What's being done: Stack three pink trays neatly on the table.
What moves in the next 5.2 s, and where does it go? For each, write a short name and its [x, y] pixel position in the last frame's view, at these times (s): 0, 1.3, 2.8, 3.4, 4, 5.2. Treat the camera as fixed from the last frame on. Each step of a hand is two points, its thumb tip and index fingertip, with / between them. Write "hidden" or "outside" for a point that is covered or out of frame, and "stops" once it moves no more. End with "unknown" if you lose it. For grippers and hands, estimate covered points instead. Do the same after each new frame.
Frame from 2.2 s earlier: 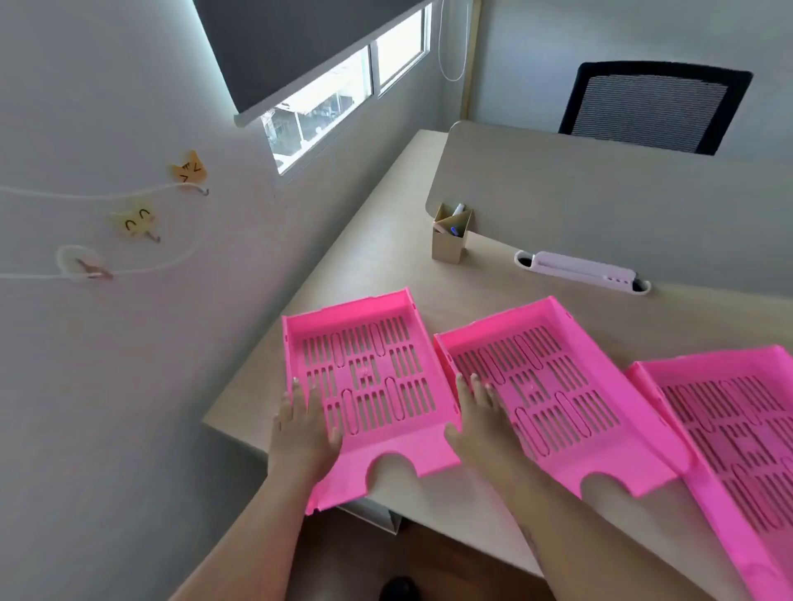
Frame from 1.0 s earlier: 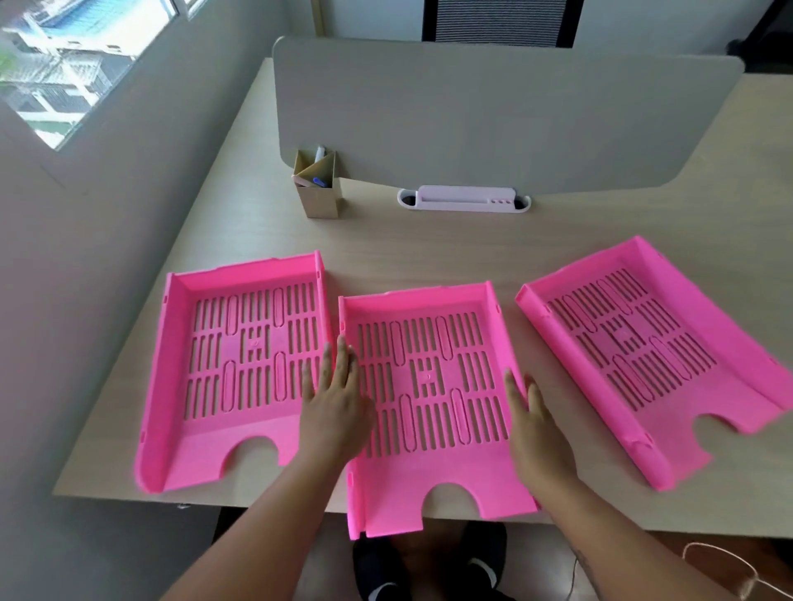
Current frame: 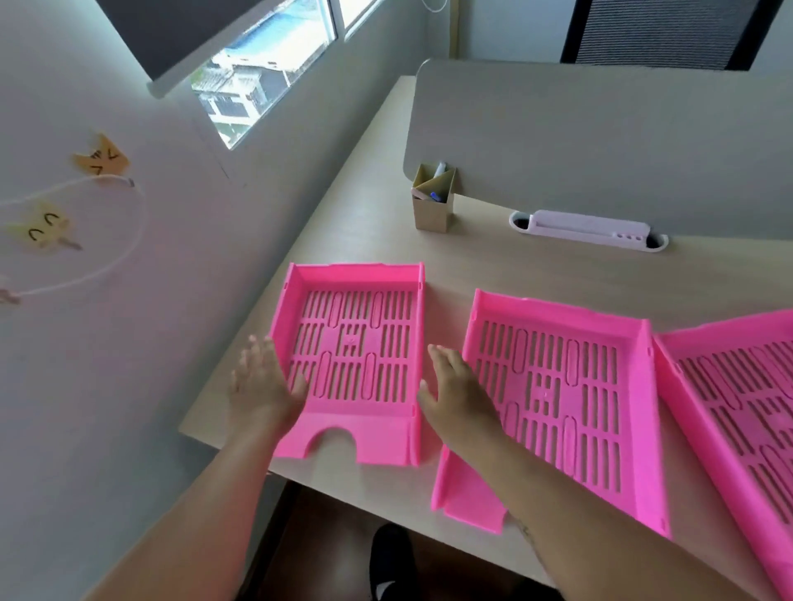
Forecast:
pink plastic letter tray: [351, 351] [570, 405] [643, 401] stops
pink plastic letter tray: [750, 415] [750, 415] [768, 437] outside [551, 372] [560, 376]
left hand: [300, 374]/[266, 341] [458, 405]/[451, 414] [766, 491]/[762, 487] [791, 335]/[778, 349] [460, 354]/[461, 375] [471, 406]/[484, 410]
right hand: [426, 381]/[435, 340] [675, 485]/[677, 450] outside outside [722, 449]/[731, 455] [703, 476]/[689, 455]

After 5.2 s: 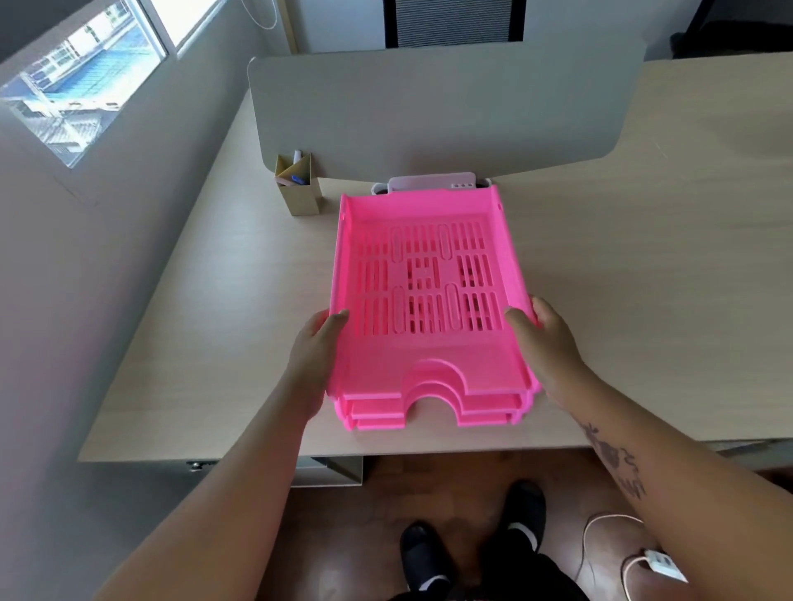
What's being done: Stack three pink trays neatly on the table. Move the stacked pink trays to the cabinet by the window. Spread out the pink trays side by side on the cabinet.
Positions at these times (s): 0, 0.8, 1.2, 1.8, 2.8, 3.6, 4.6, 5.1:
pink plastic letter tray: [429, 387] [429, 381] [429, 372] [342, 307] hidden hidden hidden hidden
pink plastic letter tray: [429, 398] [429, 395] [429, 389] [348, 324] hidden hidden hidden hidden
pink plastic letter tray: [425, 291] [424, 284] [423, 276] [289, 184] hidden hidden hidden hidden
left hand: [346, 316]/[360, 321] [349, 369]/[356, 366] [351, 357]/[363, 354] [211, 310]/[237, 307] unknown
right hand: [509, 309]/[503, 303] [505, 353]/[505, 348] [498, 345]/[493, 344] [421, 230]/[396, 237] unknown

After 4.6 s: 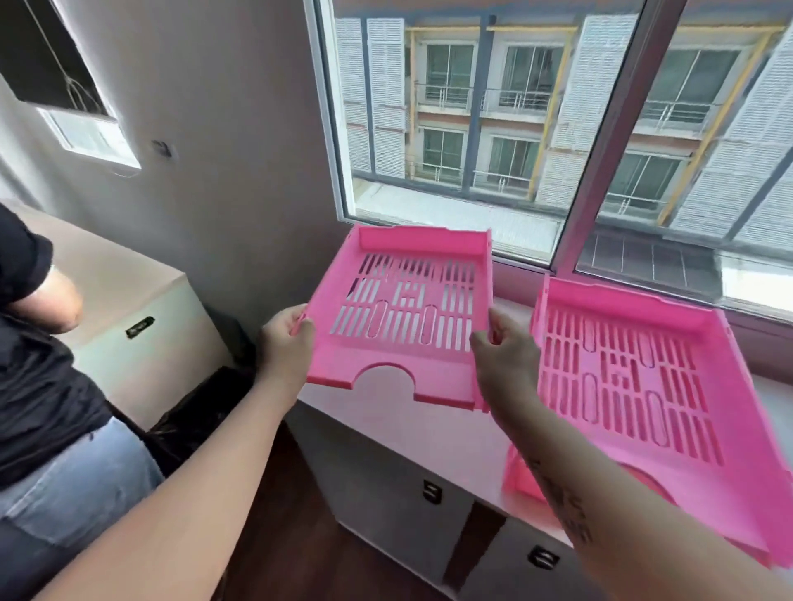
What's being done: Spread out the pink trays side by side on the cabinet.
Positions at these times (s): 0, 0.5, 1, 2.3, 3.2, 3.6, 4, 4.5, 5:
pink plastic letter tray: [626, 387] [626, 387] [626, 387] [603, 348] [755, 471] [749, 462] [733, 433] [728, 429] [728, 429]
pink plastic letter tray: [533, 486] [533, 486] [533, 486] [533, 486] [533, 486] [533, 486] [533, 486] [533, 486] [538, 368]
pink plastic letter tray: [404, 307] [383, 333] [386, 323] stops
left hand: [306, 323]/[326, 311] [303, 349]/[307, 339] [472, 321]/[466, 303] [512, 318]/[508, 322] [674, 440]/[657, 388] [663, 466]/[638, 411] [657, 427]/[630, 384] [627, 410]/[599, 379] [468, 346]/[434, 324]
right hand: [480, 336]/[476, 311] [436, 369]/[449, 343] [596, 324]/[594, 321] [724, 411]/[709, 410] outside outside outside outside [619, 430]/[649, 395]

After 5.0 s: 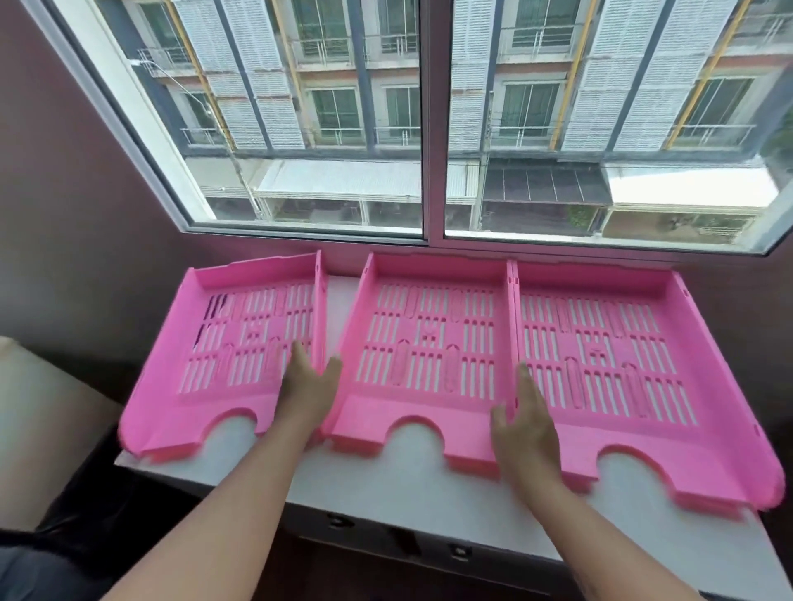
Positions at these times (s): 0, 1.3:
left hand: [340, 355]/[303, 338] [333, 389]/[315, 356]
right hand: [503, 403]/[525, 358] [507, 429]/[535, 384]

